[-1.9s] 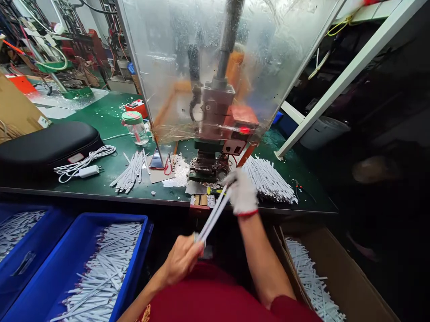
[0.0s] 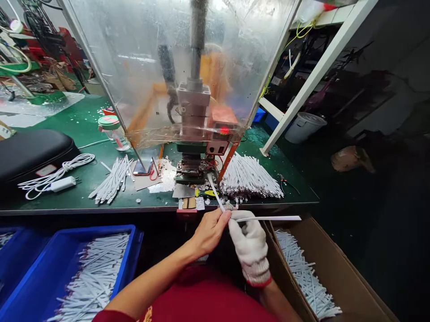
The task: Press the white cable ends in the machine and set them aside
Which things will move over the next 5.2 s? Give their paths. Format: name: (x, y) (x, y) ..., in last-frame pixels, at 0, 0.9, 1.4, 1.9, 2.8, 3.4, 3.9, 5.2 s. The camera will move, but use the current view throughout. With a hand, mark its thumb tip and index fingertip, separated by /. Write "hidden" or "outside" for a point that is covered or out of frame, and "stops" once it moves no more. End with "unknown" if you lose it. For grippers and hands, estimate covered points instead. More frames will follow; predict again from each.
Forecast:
pair of white cables: (245, 217) (211, 203) (206, 200) (192, 193) (192, 194) (192, 195) (192, 194) (102, 167)
left hand: (228, 212)/(232, 218) (205, 231)/(201, 242) (204, 230)/(203, 242) (198, 215)/(202, 222) (198, 212)/(203, 222) (195, 207)/(204, 223) (195, 206)/(204, 222) (106, 187)/(94, 196)
right hand: (231, 215)/(232, 214) (203, 219)/(202, 217) (198, 214)/(198, 218) (190, 196)/(192, 201) (190, 192)/(190, 196) (189, 175)/(189, 179) (188, 175)/(189, 179) (254, 175)/(255, 179)

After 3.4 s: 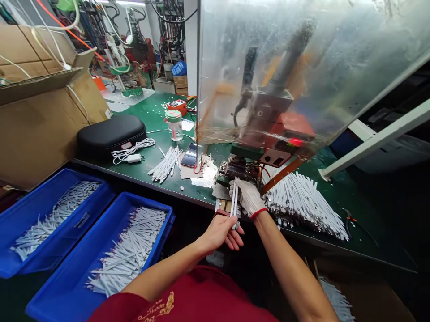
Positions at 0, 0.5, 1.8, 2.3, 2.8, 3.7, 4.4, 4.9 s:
pair of white cables: (234, 199) (235, 199) (164, 152) hidden hidden hidden hidden hidden
pair of white cables: hidden hidden hidden hidden (333, 172) (265, 200) (237, 199) (236, 198)
left hand: (239, 214)/(242, 233) (239, 213)/(243, 233) (164, 170)/(155, 175) (168, 188)/(155, 198) (203, 214)/(201, 216) (250, 228)/(244, 236) (239, 225)/(239, 230) (239, 220)/(240, 234)
right hand: (234, 179)/(233, 182) (234, 178)/(233, 182) (316, 201)/(315, 206) (320, 201)/(322, 204) (324, 177)/(322, 182) (257, 207)/(253, 210) (236, 199)/(234, 205) (234, 195)/(231, 202)

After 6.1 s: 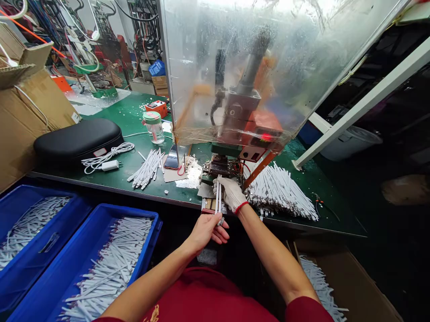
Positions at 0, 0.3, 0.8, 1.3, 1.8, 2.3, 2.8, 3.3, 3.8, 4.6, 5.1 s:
pair of white cables: (218, 196) (219, 197) (222, 211) (220, 219) (224, 203) (218, 194) (219, 194) (220, 197) (204, 205) (223, 201) (219, 195)
left hand: (223, 211)/(227, 227) (223, 211)/(228, 226) (218, 233)/(216, 248) (204, 249)/(200, 269) (218, 230)/(221, 242) (220, 215)/(221, 234) (221, 215)/(224, 231) (218, 220)/(225, 232) (200, 234)/(206, 242) (222, 230)/(224, 245) (221, 219)/(225, 232)
right hand: (217, 178)/(215, 181) (217, 177)/(216, 180) (231, 179)/(228, 184) (253, 175)/(247, 185) (223, 203)/(226, 213) (216, 190)/(218, 197) (218, 189)/(217, 196) (219, 193)/(221, 202) (249, 211)/(245, 214) (222, 199)/(221, 204) (217, 192)/(219, 198)

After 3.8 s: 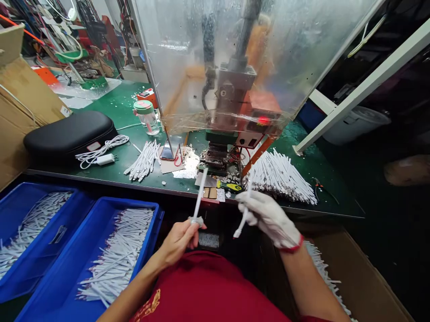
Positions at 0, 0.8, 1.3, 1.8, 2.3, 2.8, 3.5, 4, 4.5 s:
pair of white cables: (200, 194) (219, 189) (215, 184) (215, 183) (216, 182) (215, 183) (216, 183) (219, 197) (153, 189)
left hand: (197, 222)/(204, 229) (219, 217)/(221, 231) (217, 207)/(223, 219) (219, 205)/(221, 218) (219, 203)/(222, 217) (219, 204)/(222, 218) (220, 199)/(225, 215) (218, 215)/(219, 228) (150, 215)/(157, 220)
right hand: (244, 198)/(241, 201) (217, 187)/(217, 192) (213, 181)/(216, 187) (213, 179)/(212, 184) (215, 174)/(215, 181) (215, 174)/(215, 181) (215, 168)/(212, 171) (219, 168)/(216, 174) (244, 174)/(239, 174)

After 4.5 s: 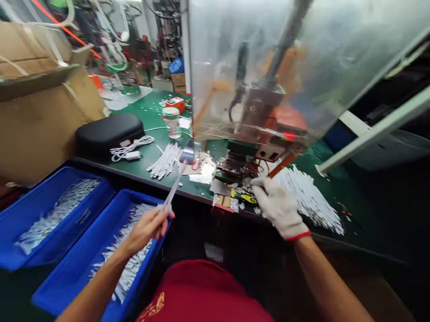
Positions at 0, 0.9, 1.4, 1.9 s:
small bundle of white cables: (165, 161) (167, 156) (168, 155) (167, 151)
yellow and black hand tool: (246, 197) (272, 192) (270, 182) hidden
left hand: (169, 211)/(173, 218) (180, 160)/(171, 157) (170, 163)/(166, 157) (172, 158)/(167, 151)
right hand: (264, 186)/(258, 186) (272, 197)/(271, 189) (270, 185)/(268, 178) unknown

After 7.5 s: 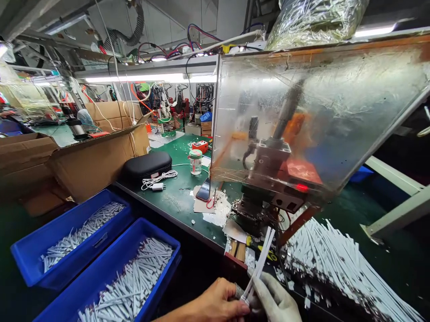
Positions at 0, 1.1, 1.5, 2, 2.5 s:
pair of white cables: (259, 264) (242, 237) stops
left hand: (252, 306)/(247, 318) (241, 265)/(242, 291) (241, 266)/(242, 290) (245, 261)/(247, 285) (245, 261)/(247, 286)
right hand: (252, 273)/(249, 282) (240, 233)/(240, 241) (241, 232)/(240, 242) (244, 217)/(240, 222) (243, 216)/(240, 222)

